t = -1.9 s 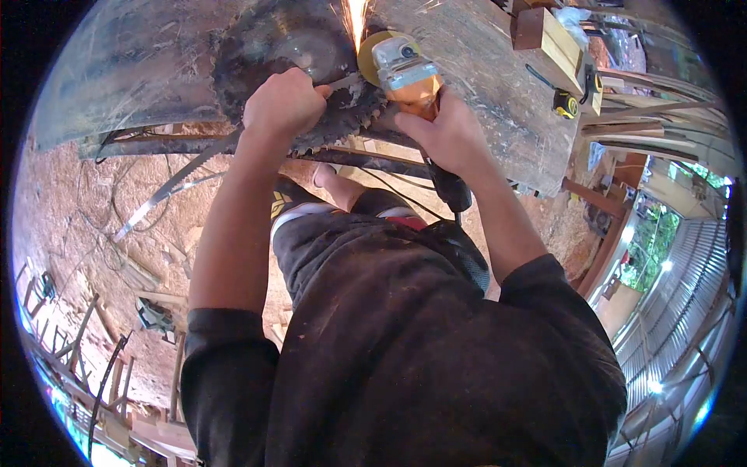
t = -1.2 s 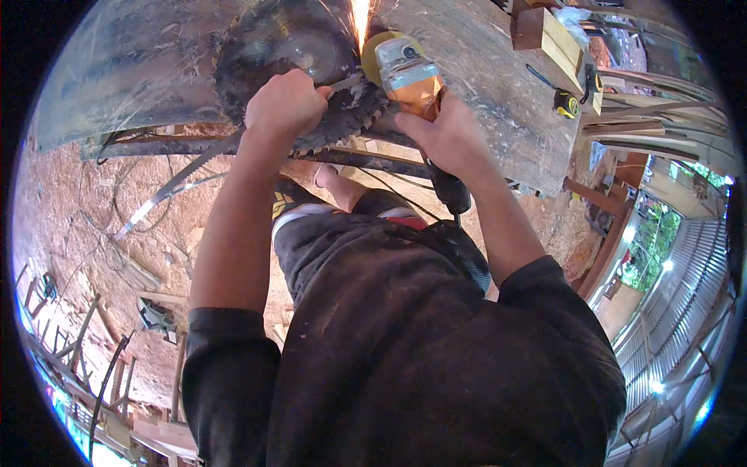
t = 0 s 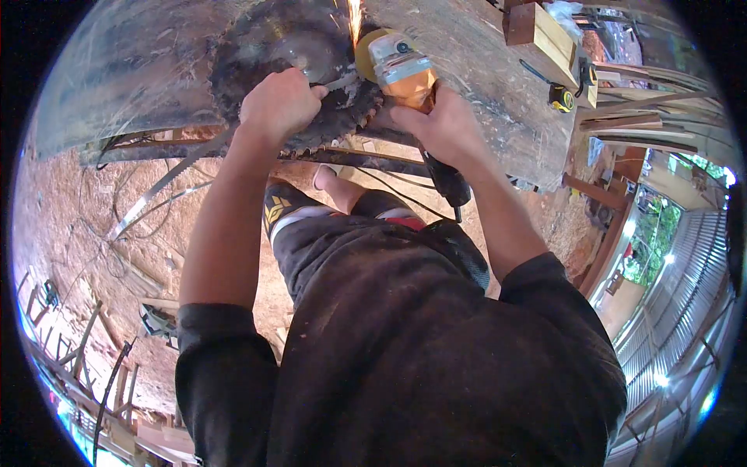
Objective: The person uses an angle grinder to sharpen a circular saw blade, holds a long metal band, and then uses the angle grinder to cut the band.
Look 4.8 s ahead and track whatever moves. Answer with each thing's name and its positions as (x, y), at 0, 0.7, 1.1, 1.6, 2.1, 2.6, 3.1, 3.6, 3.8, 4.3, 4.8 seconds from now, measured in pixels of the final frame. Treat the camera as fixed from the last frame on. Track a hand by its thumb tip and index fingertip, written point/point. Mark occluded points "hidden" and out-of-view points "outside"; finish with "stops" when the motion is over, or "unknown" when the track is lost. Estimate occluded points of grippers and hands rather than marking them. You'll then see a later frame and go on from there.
orange angle grinder: (410, 88) (413, 98) (427, 90) (419, 88) (419, 90) (417, 95) (420, 93) (415, 96) (420, 92) (415, 96) (422, 91)
long thin metal band: (189, 161) (184, 157) (182, 156) (155, 127) (157, 129) (159, 130) (163, 131) stops
left hand: (323, 84)/(292, 91) (320, 85)/(295, 90) (318, 86)/(295, 89) (320, 77)/(292, 74) stops
right hand: (394, 111)/(419, 93) (403, 124)/(424, 102) (418, 113)/(439, 96) (414, 115)/(432, 89) (412, 120)/(430, 89) (409, 124)/(426, 94) (408, 122)/(428, 94) (412, 123)/(429, 95) (411, 121)/(432, 99) (409, 124)/(428, 99) (412, 119)/(436, 98)

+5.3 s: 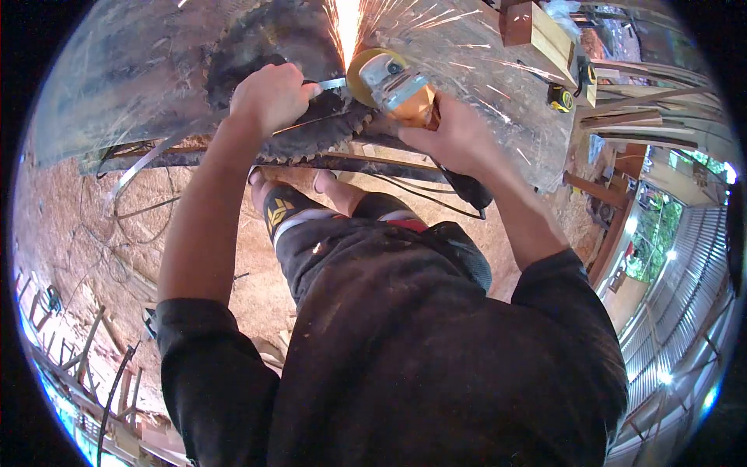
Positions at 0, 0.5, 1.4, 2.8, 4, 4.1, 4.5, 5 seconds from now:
long thin metal band: (169, 141) (167, 145) (169, 141) (165, 144) (159, 148) (160, 147) (168, 159) (171, 154)
right hand: (405, 127)/(423, 102) (404, 119)/(426, 94) (404, 131)/(423, 105) (399, 116)/(421, 98) (408, 131)/(430, 112) (412, 126)/(435, 110) (405, 131)/(432, 124) (390, 132)/(419, 124)

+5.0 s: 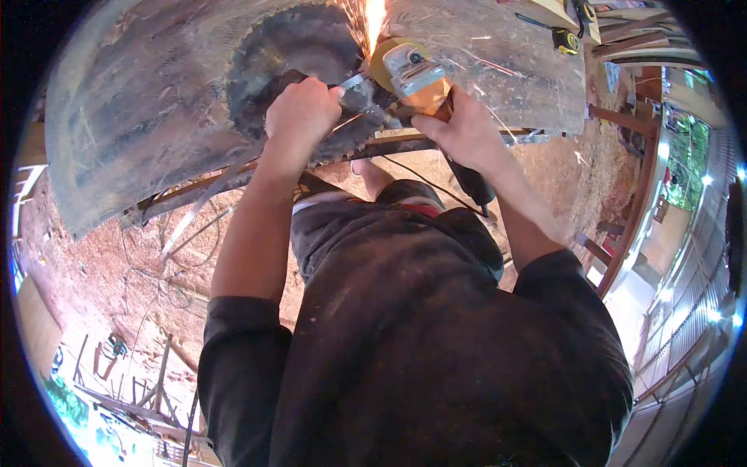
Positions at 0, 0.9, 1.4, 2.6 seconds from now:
orange angle grinder: (427, 92) (426, 90) (418, 83) (413, 85)

